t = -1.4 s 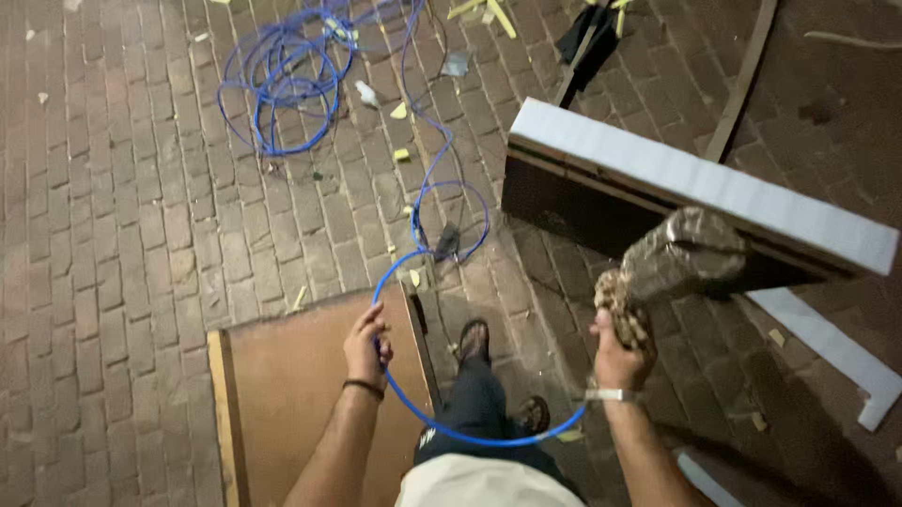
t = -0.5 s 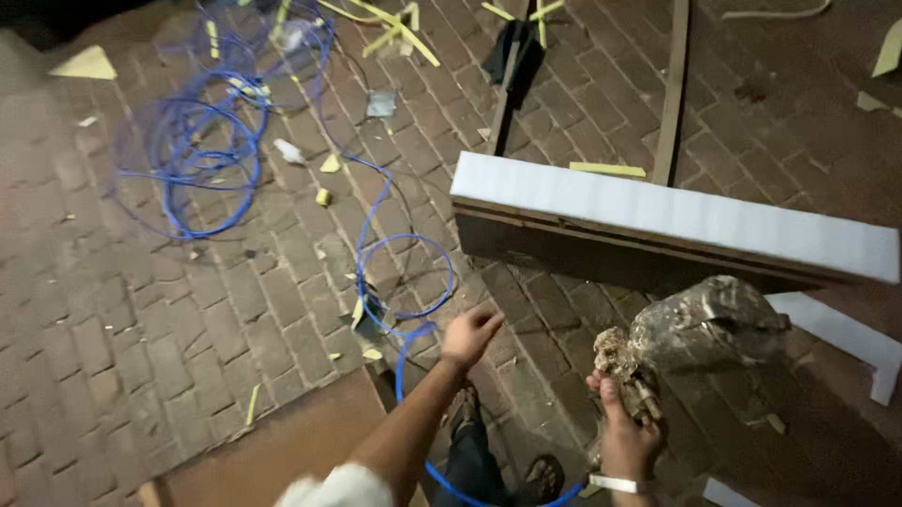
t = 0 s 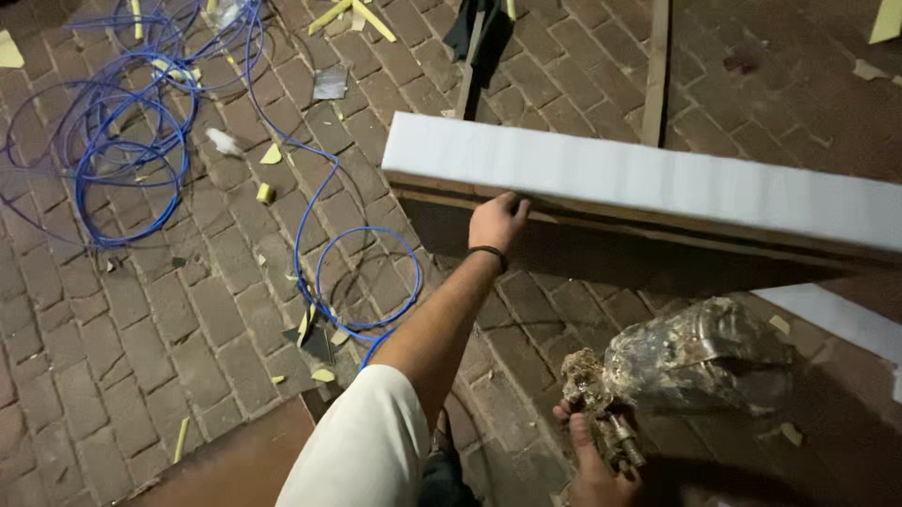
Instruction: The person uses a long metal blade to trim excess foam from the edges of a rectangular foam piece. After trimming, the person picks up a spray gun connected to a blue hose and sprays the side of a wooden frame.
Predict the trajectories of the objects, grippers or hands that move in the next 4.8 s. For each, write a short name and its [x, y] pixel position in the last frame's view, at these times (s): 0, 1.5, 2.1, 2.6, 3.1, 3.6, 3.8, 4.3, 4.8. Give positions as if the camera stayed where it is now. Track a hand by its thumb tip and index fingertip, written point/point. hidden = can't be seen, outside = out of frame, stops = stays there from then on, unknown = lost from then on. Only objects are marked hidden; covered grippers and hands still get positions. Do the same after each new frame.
crusty metal spray gun with cup: [655, 375] [507, 330] [523, 310] [519, 344] [516, 344] [624, 368] [689, 404] [871, 498] outside
long blue air hose: [369, 338] [375, 341] [343, 325] [372, 305] [378, 285] [439, 296] [436, 347] [510, 319] [554, 325]
left hand: [526, 201]/[514, 204] [376, 348]/[378, 341] [368, 335]/[356, 347] [385, 326]/[360, 305] [380, 305]/[382, 286] [442, 321]/[434, 291] [479, 340]/[482, 305] [516, 353]/[516, 316] [559, 372]/[558, 328]
right hand: [580, 406]/[574, 402] [496, 345]/[496, 343] [490, 351]/[490, 345] [474, 366]/[473, 360] [467, 366]/[474, 364] [553, 382]/[561, 379] [609, 410]/[620, 404] [748, 465]/[763, 463] [843, 501]/[854, 505]

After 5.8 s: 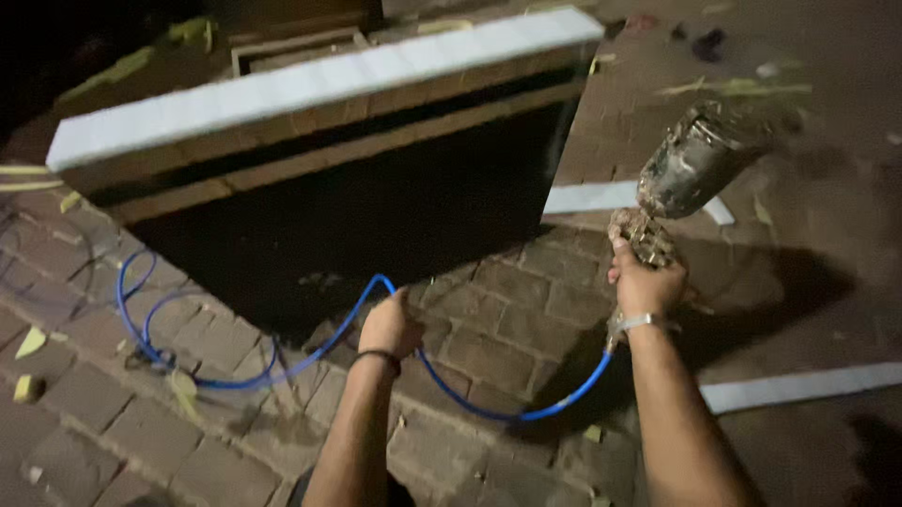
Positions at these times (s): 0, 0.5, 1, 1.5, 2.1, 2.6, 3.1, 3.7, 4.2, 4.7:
crusty metal spray gun with cup: [674, 194] [616, 239] [531, 239] [412, 267] [467, 265] [627, 237] [706, 173] [571, 136] [325, 171] [298, 256]
long blue air hose: [381, 280] [349, 310] [287, 366] [255, 387] [308, 356] [355, 321] [339, 317] [273, 316] [135, 335] [194, 370]
left hand: [417, 323]/[403, 287] [395, 359]/[384, 341] [329, 423]/[317, 440] [285, 450]/[268, 452] [350, 423]/[341, 418] [393, 377]/[386, 379] [378, 346]/[371, 365] [284, 343]/[259, 319] [153, 367]/[131, 352] [197, 428]/[200, 391]
right hand: [616, 240]/[624, 241] [577, 277]/[583, 287] [505, 283]/[510, 287] [401, 322]/[407, 327] [460, 320]/[468, 323] [587, 281]/[594, 289] [633, 221]/[644, 223] [507, 220]/[512, 219] [302, 273]/[305, 275] [298, 335]/[307, 333]

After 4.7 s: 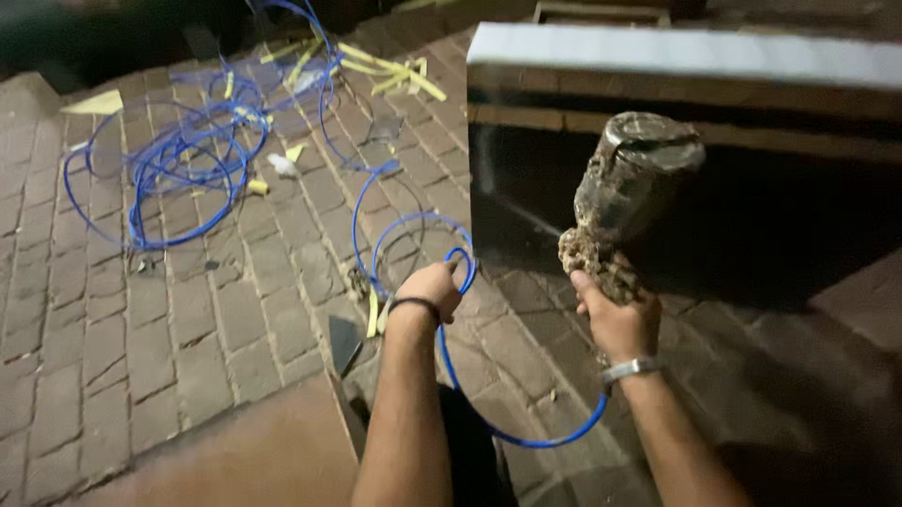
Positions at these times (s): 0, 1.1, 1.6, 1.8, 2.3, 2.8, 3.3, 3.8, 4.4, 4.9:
crusty metal spray gun with cup: [620, 208] [770, 199] [728, 252] [809, 234] [783, 258] [893, 233] outside outside outside outside
long blue air hose: [459, 255] [503, 253] [529, 280] [536, 263] [543, 268] [551, 274] [567, 270] [595, 282] [594, 277] [605, 282]
left hand: [444, 298]/[452, 273] [507, 294]/[510, 279] [536, 308]/[533, 308] [537, 297]/[540, 292] [548, 306]/[551, 300] [555, 286]/[553, 274] [578, 308]/[568, 298] [607, 326]/[597, 326] [608, 322]/[595, 309] [621, 322]/[608, 320]
right hand: [580, 274]/[585, 276] [694, 272]/[698, 272] [674, 310]/[677, 319] [729, 287]/[733, 289] [720, 316]/[724, 329] [789, 289]/[787, 300] [836, 314]/[841, 325] [819, 339]/[823, 349] outside outside

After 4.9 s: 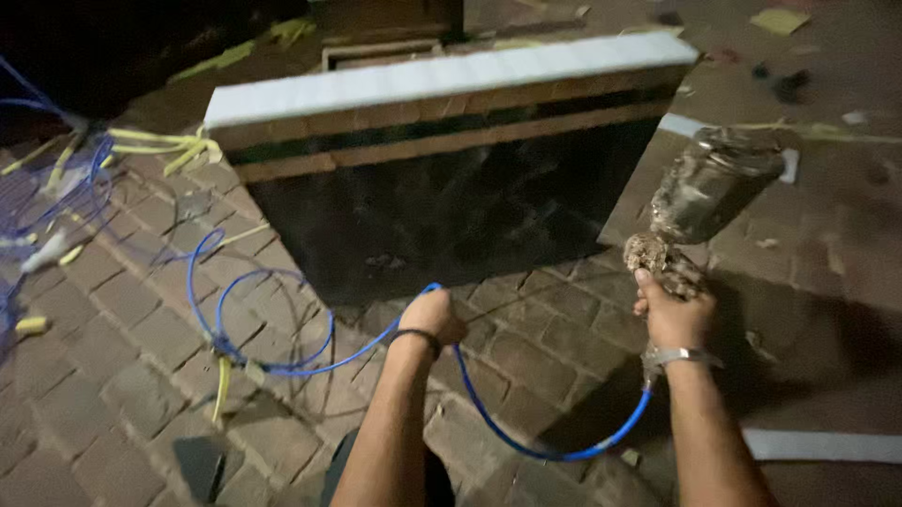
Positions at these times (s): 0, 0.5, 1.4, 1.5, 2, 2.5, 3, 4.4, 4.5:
crusty metal spray gun with cup: [693, 217] [750, 206] [793, 207] [811, 206] [863, 205] [733, 250] [659, 253] [459, 173] [461, 171]
long blue air hose: [431, 289] [439, 295] [436, 287] [435, 284] [431, 278] [434, 284] [427, 361] [337, 293] [338, 291]
left hand: [456, 319]/[446, 321] [458, 339]/[448, 339] [452, 330]/[442, 328] [439, 330]/[428, 332] [452, 318]/[443, 308] [450, 323]/[443, 316] [432, 352]/[419, 358] [345, 320]/[337, 294] [345, 319]/[336, 293]
right hand: [640, 270]/[647, 273] [683, 268]/[694, 267] [705, 253]/[711, 255] [718, 245]/[723, 248] [754, 246]/[769, 246] [668, 286]/[673, 293] [615, 294]/[617, 295] [423, 253]/[424, 255] [422, 252]/[424, 255]

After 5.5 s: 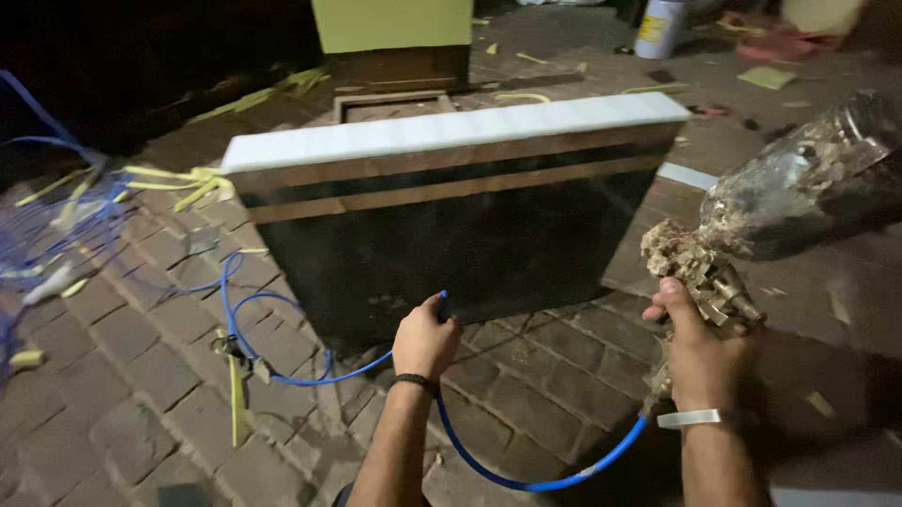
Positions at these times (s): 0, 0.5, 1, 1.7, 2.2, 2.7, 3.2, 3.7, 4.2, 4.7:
crusty metal spray gun with cup: [744, 223] [877, 252] [696, 279] [490, 272] [482, 266] [557, 262] [636, 272] [638, 277] [690, 282] [716, 285]
long blue air hose: [443, 299] [466, 319] [440, 329] [327, 385] [339, 387] [386, 414] [439, 409] [451, 408] stops
left hand: [451, 319]/[438, 294] [477, 341]/[466, 336] [448, 355]/[437, 350] [314, 416]/[311, 414] [329, 420]/[328, 423] [388, 395]/[386, 394] [449, 396]/[442, 393] [459, 390]/[453, 396] [455, 389]/[447, 394] [454, 387]/[446, 396]
right hand: [666, 281]/[672, 272] [780, 290]/[791, 290] [643, 323]/[646, 326] [466, 324]/[467, 328] [454, 332]/[459, 339] [521, 318]/[525, 322] [589, 325]/[595, 329] [605, 331]/[619, 327] [645, 330]/[661, 333] [664, 333]/[680, 338]

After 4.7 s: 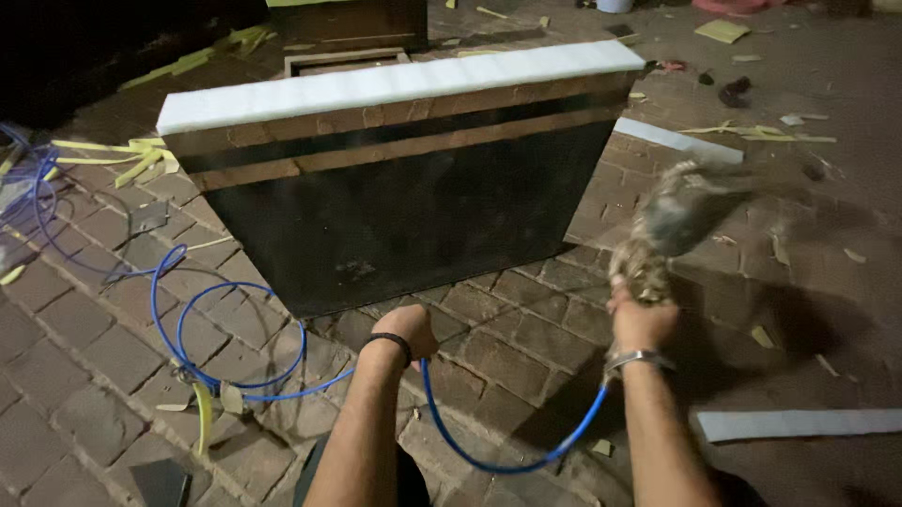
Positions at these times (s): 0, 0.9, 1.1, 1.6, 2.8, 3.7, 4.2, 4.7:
crusty metal spray gun with cup: [668, 231] [563, 208] [568, 205] [440, 206] [432, 191] outside outside outside
long blue air hose: [423, 359] [384, 372] [359, 334] [342, 357] [255, 348] outside outside outside
left hand: [426, 344]/[418, 353] [391, 355]/[375, 356] [363, 356]/[353, 360] [337, 384]/[331, 367] [254, 383]/[256, 373] outside outside outside
right hand: [621, 279]/[635, 283] [526, 266]/[531, 267] [513, 252]/[513, 251] [404, 273]/[406, 269] [395, 240]/[399, 242] outside outside outside

